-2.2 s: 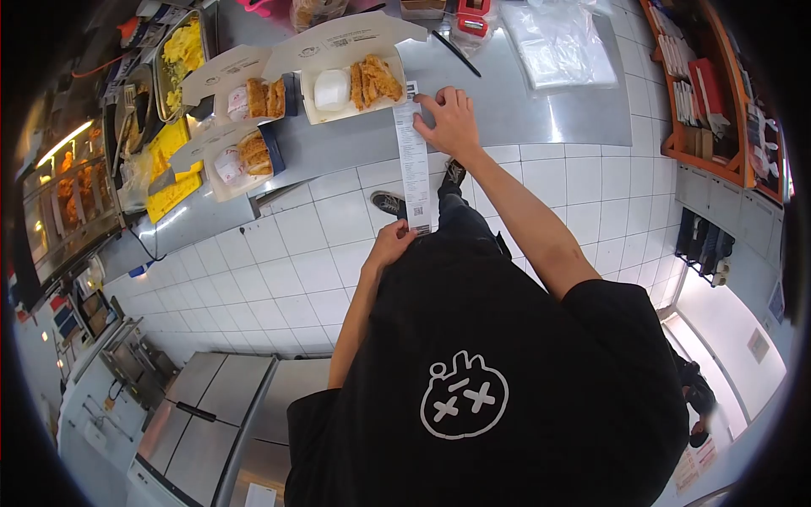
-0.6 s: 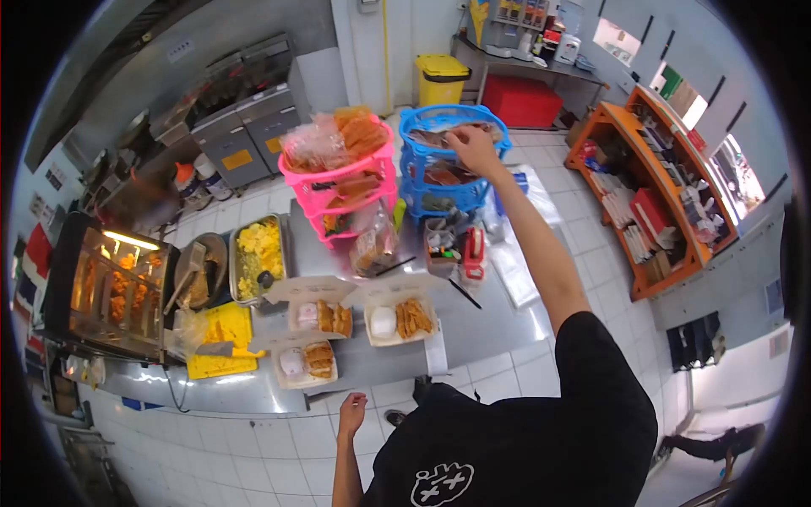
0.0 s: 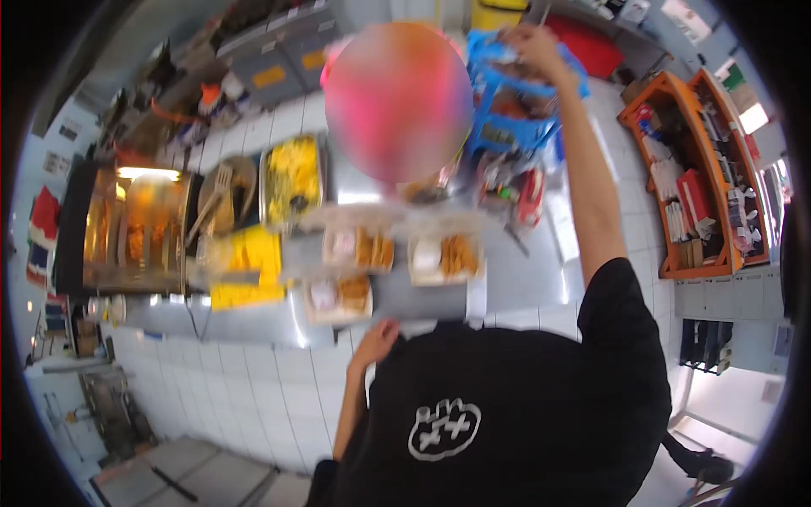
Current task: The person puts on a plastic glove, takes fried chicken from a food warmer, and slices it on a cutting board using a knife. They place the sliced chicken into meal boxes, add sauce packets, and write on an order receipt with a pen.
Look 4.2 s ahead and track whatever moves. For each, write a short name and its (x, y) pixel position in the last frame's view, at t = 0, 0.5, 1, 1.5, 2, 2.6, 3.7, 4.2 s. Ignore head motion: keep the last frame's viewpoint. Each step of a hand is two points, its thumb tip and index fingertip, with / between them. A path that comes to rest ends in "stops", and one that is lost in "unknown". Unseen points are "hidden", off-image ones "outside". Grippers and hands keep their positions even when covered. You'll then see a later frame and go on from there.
brown sauce packet: (512, 51) (373, 218) (360, 228) (349, 237) (339, 245) (371, 236) stops
brown sauce packet: hidden hidden (510, 65) (508, 55) (457, 258) (451, 246) stops
left hand: (397, 329)/(396, 323) (373, 295)/(381, 292) (310, 240)/(313, 236) (329, 262)/(327, 256) (334, 239)/(328, 238) (366, 229)/(370, 230) (384, 89)/(368, 87) (380, 102)/(380, 96)
right hand: (503, 41)/(503, 39) (361, 214)/(364, 212) (501, 57)/(515, 59) (507, 47)/(514, 45) (463, 236)/(463, 238) (453, 247)/(463, 237) (535, 319)/(533, 316) (533, 285)/(530, 281)

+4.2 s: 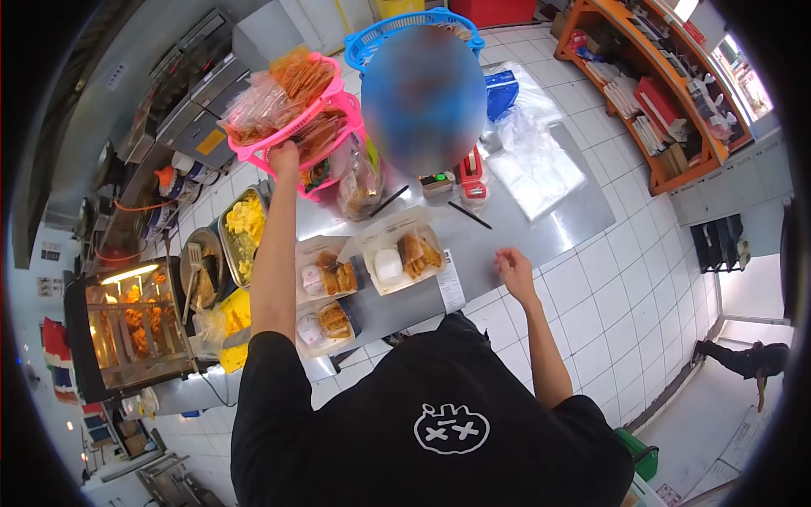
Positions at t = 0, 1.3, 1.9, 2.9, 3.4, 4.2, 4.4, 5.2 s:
black-handled scissors: hidden (481, 146) (321, 176) (327, 177) (313, 185) (316, 190) (315, 194) (310, 198)
strip of dark sauce packets: (308, 146) (315, 221) (289, 201) (275, 196) (280, 199) stops
left hand: (289, 141)/(289, 135) (298, 217)/(306, 209) (270, 220)/(276, 206) (274, 206)/(272, 180) (277, 210)/(276, 182) (289, 209)/(283, 185) (289, 211)/(284, 187) (292, 215)/(285, 186)
right hand: (500, 257)/(497, 255) (478, 152)/(482, 158) (308, 195)/(319, 183) (334, 174)/(363, 176) (322, 183)/(348, 181) (324, 188)/(354, 181) (325, 191)/(356, 188) (315, 196)/(347, 190)

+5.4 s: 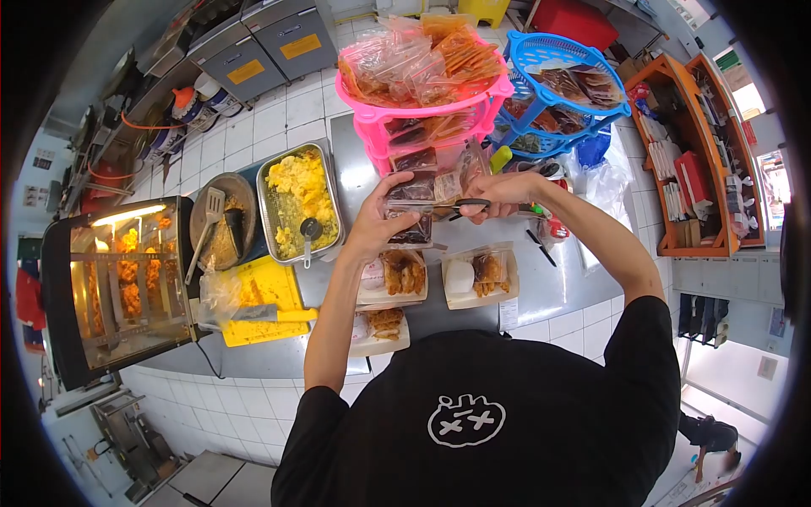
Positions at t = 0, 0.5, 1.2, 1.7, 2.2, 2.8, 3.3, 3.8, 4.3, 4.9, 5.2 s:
black-handled scissors: (444, 207) (444, 207) (441, 211) (429, 209) (562, 208) (554, 213) (564, 214) (575, 216) (555, 219) (543, 225) (543, 228)
strip of dark sauce packets: (413, 195) (416, 195) (421, 191) (425, 179) (419, 137) hidden hidden hidden hidden hidden hidden
single dark sauce packet: hidden hidden (417, 234) (428, 237) (405, 178) (403, 231) (375, 330) stops
left hand: (421, 218)/(414, 176) (426, 220)/(419, 179) (430, 223)/(422, 180) (441, 230)/(433, 181) (423, 161)/(412, 118) (431, 240)/(418, 208) (377, 350)/(370, 345) (367, 339)/(362, 328) (484, 343)/(483, 335) (499, 327)/(499, 322) (498, 330)/(494, 330)
right hand: (462, 213)/(488, 218) (459, 217)/(482, 224) (455, 218)/(468, 230) (442, 215)/(458, 229) (584, 228)/(572, 242) (556, 227)/(568, 225) (561, 219)/(576, 214) (567, 224)/(582, 221) (557, 223)/(565, 224) (547, 245)/(553, 243) (538, 243)/(547, 236)

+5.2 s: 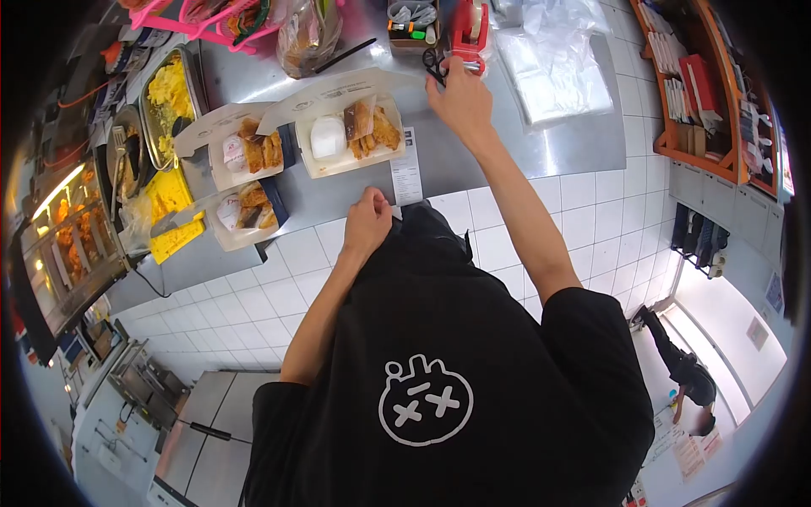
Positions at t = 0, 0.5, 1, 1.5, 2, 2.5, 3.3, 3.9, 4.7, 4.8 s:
long white paper receipt: (405, 174) (405, 174) (405, 174) (405, 174) hidden hidden hidden (397, 137) (525, 315) (516, 328)
black-handled scissors: (436, 60) (429, 63) (429, 57) (429, 58) (442, 73) (409, 2) hidden hidden hidden hidden
left hand: (387, 202)/(383, 202) (379, 228)/(378, 228) (379, 241)/(381, 241) (408, 237)/(410, 226) (417, 223)/(421, 216) (363, 244)/(365, 240) (427, 265)/(423, 269) (407, 131)/(396, 132) (526, 310)/(525, 297) (513, 323)/(512, 310)
right hand: (429, 80)/(446, 70) (429, 82)/(435, 67) (425, 87)/(420, 72) (425, 92)/(425, 76) (441, 89)/(448, 80) (408, 1)/outside (491, 242)/(495, 235) (494, 247)/(495, 243) (538, 294)/(532, 286) (535, 325)/(534, 307)

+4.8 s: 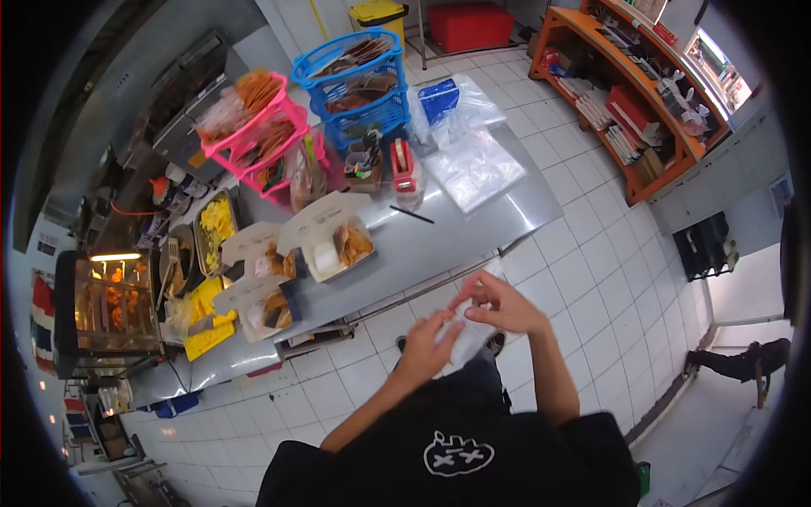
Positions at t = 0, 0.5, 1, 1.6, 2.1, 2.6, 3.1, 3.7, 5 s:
long white paper receipt: (464, 332) (369, 263) (307, 211) (250, 231) (235, 255) (236, 258) (235, 258) (256, 258) (279, 243)
green sauce packet: hidden hidden hidden hidden hidden hidden (366, 213) (352, 231) (352, 231)
left hand: (458, 328)/(455, 319) (364, 324)/(330, 282) (332, 237)/(297, 192) (274, 229)/(206, 221) (261, 251)/(196, 247) (261, 257)/(197, 251) (225, 273)/(207, 250) (207, 278)/(215, 249) (240, 258)/(236, 232)
right hand: (467, 312)/(464, 302) (353, 217)/(356, 199) (261, 159)/(248, 147) (369, 129)/(369, 122) (370, 129)/(374, 125) (393, 119)/(390, 120) (359, 194)/(351, 195) (300, 292)/(276, 281) (312, 259)/(282, 226)

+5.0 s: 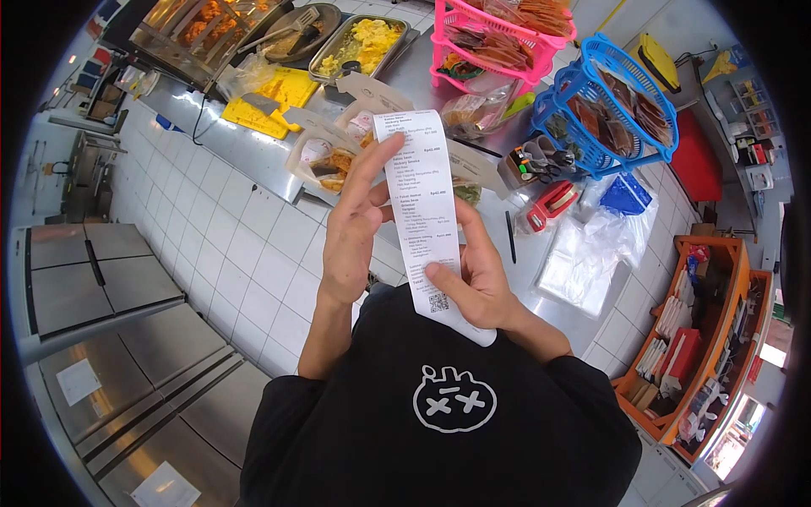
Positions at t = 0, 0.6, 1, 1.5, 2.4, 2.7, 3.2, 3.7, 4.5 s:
long white paper receipt: (423, 215) (426, 203) (411, 188) (399, 192) (324, 202) (305, 209) (239, 233) (264, 246) (478, 265)
green sauce packet: hidden hidden hidden hidden hidden hidden (495, 232) (313, 147) (313, 147)
left hand: (374, 209)/(393, 140) (411, 234)/(396, 129) (399, 242)/(377, 131) (391, 246)/(360, 134) (329, 253)/(280, 162) (313, 259)/(261, 172) (251, 270)/(201, 202) (266, 280)/(239, 207) (466, 276)/(487, 236)
right hand: (431, 266)/(442, 190) (435, 270)/(440, 199) (592, 156)/(587, 151) (577, 155)/(586, 143) (571, 150)/(579, 147) (576, 145)/(583, 147) (486, 231)/(483, 218) (352, 204)/(354, 198) (510, 256)/(520, 254)

